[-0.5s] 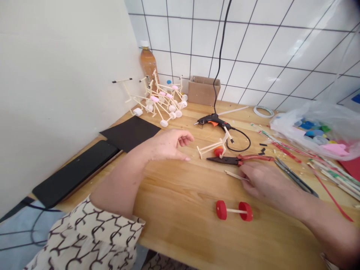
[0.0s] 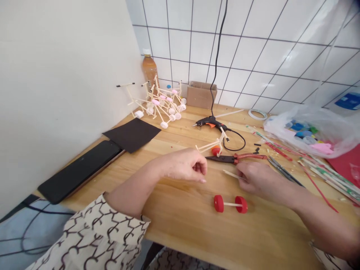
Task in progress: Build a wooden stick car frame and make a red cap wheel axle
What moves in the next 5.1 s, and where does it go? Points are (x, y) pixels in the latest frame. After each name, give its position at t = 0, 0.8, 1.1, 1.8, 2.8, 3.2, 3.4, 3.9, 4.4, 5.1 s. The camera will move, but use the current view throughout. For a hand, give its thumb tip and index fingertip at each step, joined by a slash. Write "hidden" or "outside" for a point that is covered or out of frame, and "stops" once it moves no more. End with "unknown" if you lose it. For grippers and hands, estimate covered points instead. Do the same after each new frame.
pair of short wooden sticks: (232, 175) (217, 163) (216, 162) (210, 166) (199, 160) (197, 159) (197, 159) (189, 153) (192, 150) (195, 149)
left hand: (205, 182)/(204, 178) (228, 163)/(226, 161) (224, 160)/(226, 163) (213, 173)/(208, 180) (198, 161)/(198, 159) (195, 157)/(197, 159) (196, 158)/(198, 161) (187, 155)/(189, 153) (189, 153)/(190, 150) (190, 153)/(191, 149)
right hand: (245, 178)/(243, 183) (216, 172)/(218, 172) (214, 169)/(217, 170) (210, 166)/(213, 169) (201, 154)/(206, 160) (202, 155)/(207, 162) (203, 153)/(208, 160) (208, 154)/(209, 160) (208, 156)/(206, 158) (204, 148)/(199, 147)

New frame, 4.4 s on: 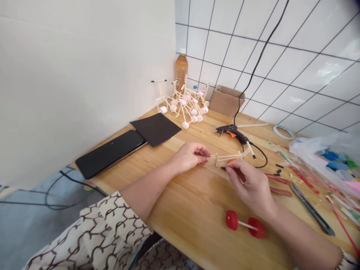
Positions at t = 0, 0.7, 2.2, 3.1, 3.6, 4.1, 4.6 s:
wooden stick car frame with red wheel: (236, 156) (239, 153) (240, 151) (238, 150) (239, 149) stops
left hand: (207, 160)/(209, 158) (208, 160)/(210, 157) (212, 160)/(212, 156) (213, 160)/(216, 157) (217, 158)/(217, 156) (216, 158)/(218, 155) (218, 160)/(219, 156)
right hand: (229, 169)/(226, 170) (224, 159)/(218, 156) (225, 156)/(219, 159) (222, 158)/(218, 159) stops

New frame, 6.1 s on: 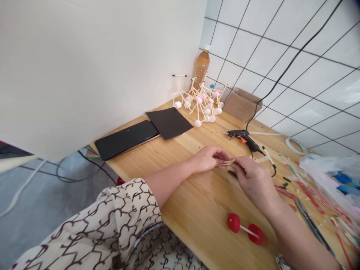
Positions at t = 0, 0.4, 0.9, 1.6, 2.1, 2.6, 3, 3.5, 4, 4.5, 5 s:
left hand: (226, 163)/(230, 162) (225, 163)/(229, 162) (225, 163)/(229, 162) (227, 163)/(229, 163) (225, 163)/(226, 163) (229, 170)/(228, 165) (226, 168)/(227, 166) (226, 167)/(226, 164) (227, 167)/(227, 165) (227, 167)/(227, 165) (223, 165)/(227, 165)

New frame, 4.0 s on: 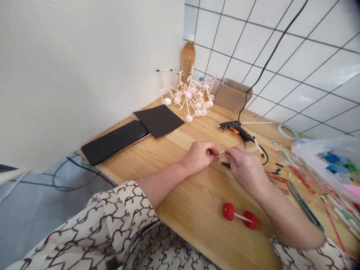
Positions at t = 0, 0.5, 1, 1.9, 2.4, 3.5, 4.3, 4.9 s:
wooden stick car frame with red wheel: (249, 149) (249, 147) (248, 147) (248, 148) (253, 150) (237, 153) (232, 154) (237, 156)
pair of short wooden sticks: (220, 154) (220, 155) (219, 155) (218, 156) (220, 155) (231, 145) (235, 143) (255, 145)
left hand: (219, 159)/(219, 157) (220, 159)/(219, 157) (216, 157)/(220, 157) (213, 159)/(215, 159) (215, 159)/(215, 160) (218, 153)/(222, 156) (227, 142)/(229, 146) (251, 147)/(252, 152)
right hand: (229, 154)/(223, 156) (224, 158)/(221, 158) (225, 157)/(222, 159) (225, 156)/(222, 158) (226, 155)/(224, 159) (239, 146)/(234, 144) (238, 152)/(235, 147) (262, 144)/(248, 144)

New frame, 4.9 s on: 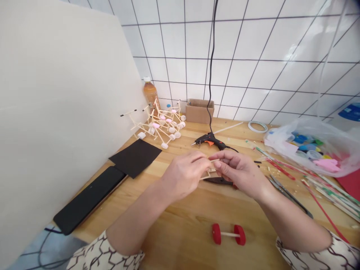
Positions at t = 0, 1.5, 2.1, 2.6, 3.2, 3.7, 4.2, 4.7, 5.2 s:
left hand: (208, 166)/(212, 168) (207, 163)/(210, 169) (205, 162)/(211, 162) (203, 161)/(210, 161) (204, 160)/(207, 160) (201, 159)/(206, 161) (201, 161)/(204, 162) (201, 161)/(203, 163) (200, 161)/(201, 166)
right hand: (212, 162)/(209, 161) (216, 161)/(213, 161) (212, 159)/(215, 166) (212, 160)/(215, 166) (217, 158)/(218, 162) (216, 161)/(211, 164) (212, 167)/(207, 158) (209, 164)/(205, 163) (210, 164)/(204, 163)

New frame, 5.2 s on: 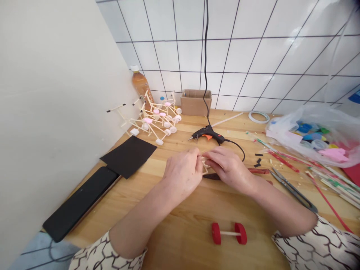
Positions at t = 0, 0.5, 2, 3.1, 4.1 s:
pair of short wooden sticks: (204, 158) (202, 159) (197, 161) stops
left hand: (197, 158)/(198, 163) (195, 158)/(200, 161) (187, 160)/(191, 162) (189, 157)/(189, 162) (198, 157)/(197, 163)

